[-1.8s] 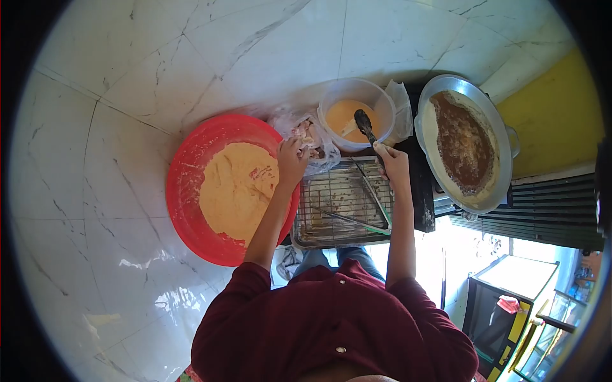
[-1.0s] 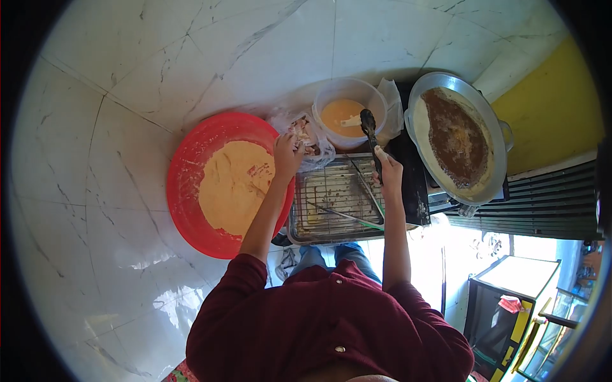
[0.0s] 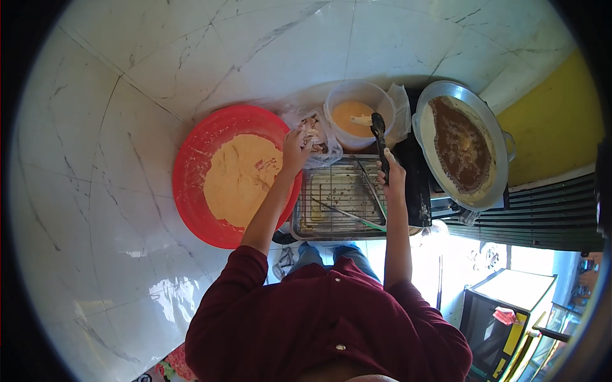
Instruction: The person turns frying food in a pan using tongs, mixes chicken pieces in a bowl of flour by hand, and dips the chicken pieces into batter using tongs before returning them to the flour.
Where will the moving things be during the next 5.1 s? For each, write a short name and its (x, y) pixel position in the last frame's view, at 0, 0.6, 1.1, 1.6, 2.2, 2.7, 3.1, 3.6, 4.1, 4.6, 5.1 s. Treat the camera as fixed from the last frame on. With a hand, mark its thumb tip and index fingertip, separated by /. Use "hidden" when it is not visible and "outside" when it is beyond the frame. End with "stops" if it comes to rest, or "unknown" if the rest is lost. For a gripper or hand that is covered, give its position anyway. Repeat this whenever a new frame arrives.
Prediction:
black tongs: (381, 143) (304, 159) (250, 177) (338, 102) (365, 127) (373, 119) stops
battered chicken strip: (362, 120) (275, 152) (244, 196) (244, 196) (244, 196) (244, 196) (244, 196) (244, 196) (244, 199) hidden hidden
left hand: (309, 140)/(307, 135) (233, 215)/(227, 207) (221, 222)/(212, 216) (251, 199)/(245, 189) (332, 142)/(330, 126) (330, 147)/(326, 133) (293, 189)/(291, 179) (226, 207)/(223, 202) (234, 193)/(235, 191) (222, 200)/(220, 199) (237, 202)/(236, 202)
right hand: (387, 152)/(383, 153) (311, 167)/(309, 171) (248, 182)/(261, 186) (342, 112)/(344, 119) (362, 128)/(375, 119) (357, 125)/(362, 119) (305, 182)/(300, 174) (270, 175)/(274, 173) (269, 190)/(273, 183) (275, 182)/(281, 169) (267, 192)/(268, 191)

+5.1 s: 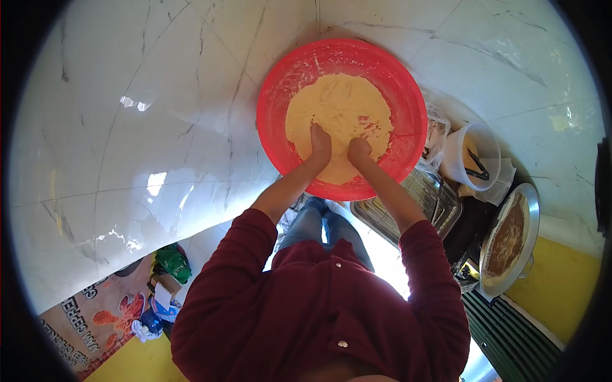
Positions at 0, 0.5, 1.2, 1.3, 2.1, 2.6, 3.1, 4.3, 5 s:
left hand: (319, 137)/(316, 135) (321, 144)/(307, 142) (322, 141)/(317, 131) (318, 139)/(312, 130) (334, 144)/(324, 137) (327, 150)/(317, 138) (316, 143)/(312, 138) (327, 145)/(323, 135) (339, 156)/(325, 141)
right hand: (353, 150)/(354, 149) (367, 149)/(372, 149) (362, 155)/(367, 144) (364, 157)/(372, 144) (351, 157)/(358, 151) (362, 150)/(363, 144) (353, 157)/(363, 148) (347, 155)/(355, 148) (348, 156)/(356, 144)

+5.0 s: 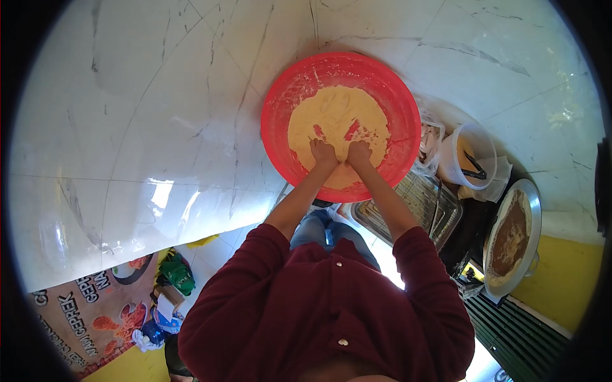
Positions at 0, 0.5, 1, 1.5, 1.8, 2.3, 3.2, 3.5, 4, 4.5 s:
left hand: (339, 163)/(325, 149) (322, 150)/(318, 143) (316, 151)/(313, 147) (315, 153)/(309, 149) (328, 145)/(318, 139) (321, 145)/(312, 132) (329, 156)/(322, 151) (325, 146)/(313, 140) (329, 153)/(319, 144) (299, 120)/(294, 114)
right hand: (347, 163)/(355, 151) (358, 152)/(366, 143) (354, 163)/(361, 157) (363, 149)/(369, 147) (348, 148)/(356, 141) (358, 144)/(368, 141) (365, 161)/(361, 155) (357, 152)/(366, 141) (340, 153)/(350, 148) (347, 153)/(356, 145)

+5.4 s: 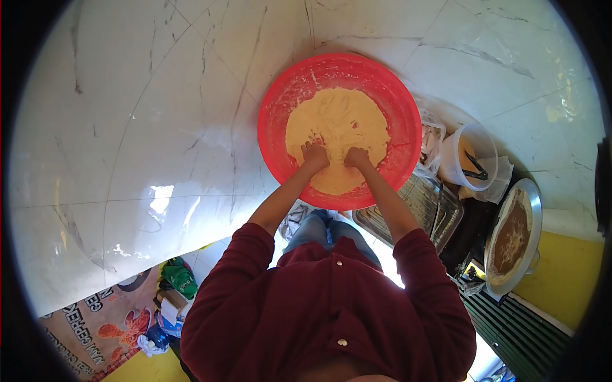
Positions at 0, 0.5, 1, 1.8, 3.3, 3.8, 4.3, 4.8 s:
left hand: (322, 162)/(318, 153) (324, 151)/(311, 144) (319, 153)/(310, 143) (319, 146)/(305, 144) (329, 154)/(318, 147) (329, 155)/(316, 143) (298, 140)/(294, 135) (321, 158)/(316, 155)
right hand: (347, 162)/(352, 157) (361, 149)/(370, 143) (357, 150)/(363, 143) (358, 147)/(367, 147) (347, 157)/(350, 155) (342, 159)/(352, 151) (371, 144)/(379, 137) (348, 166)/(348, 159)

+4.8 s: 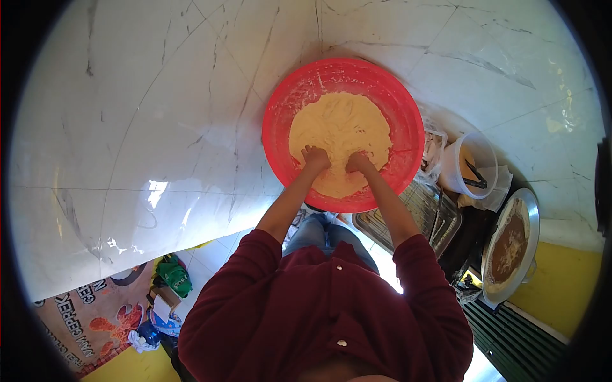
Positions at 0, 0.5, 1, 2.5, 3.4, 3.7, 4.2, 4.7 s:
left hand: (324, 160)/(318, 158) (322, 153)/(312, 146) (328, 161)/(320, 148) (315, 166)/(306, 153) (354, 161)/(343, 159) (348, 172)/(337, 173) (403, 172)/(397, 165) (454, 173)/(465, 158)
right hand: (350, 170)/(349, 163) (371, 153)/(378, 147) (358, 161)/(370, 156) (373, 166)/(383, 156) (382, 168)/(385, 164) (374, 171)/(380, 169) (434, 183)/(436, 178) (479, 173)/(480, 170)

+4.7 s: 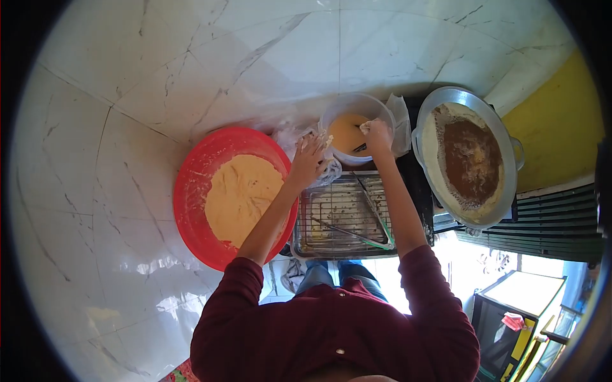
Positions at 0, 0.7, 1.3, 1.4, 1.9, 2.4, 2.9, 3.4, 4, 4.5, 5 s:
black tongs: (363, 145) (363, 148) (352, 139) (356, 133) (373, 148) (370, 150) (270, 207) (275, 211) (273, 206) stops
left hand: (328, 159)/(325, 139) (327, 159)/(327, 141) (327, 158)/(326, 141) (325, 159)/(325, 143) (324, 158)/(324, 143) (307, 158)/(306, 150) (237, 242)/(226, 238) (230, 242)/(227, 242) stops
right hand: (363, 131)/(364, 127) (361, 146)/(369, 137) (357, 150)/(373, 137) (355, 149)/(376, 141) (372, 158)/(383, 158) (370, 166)/(382, 164) (272, 223)/(284, 209) (276, 222)/(278, 210) (275, 218)/(279, 209) stops

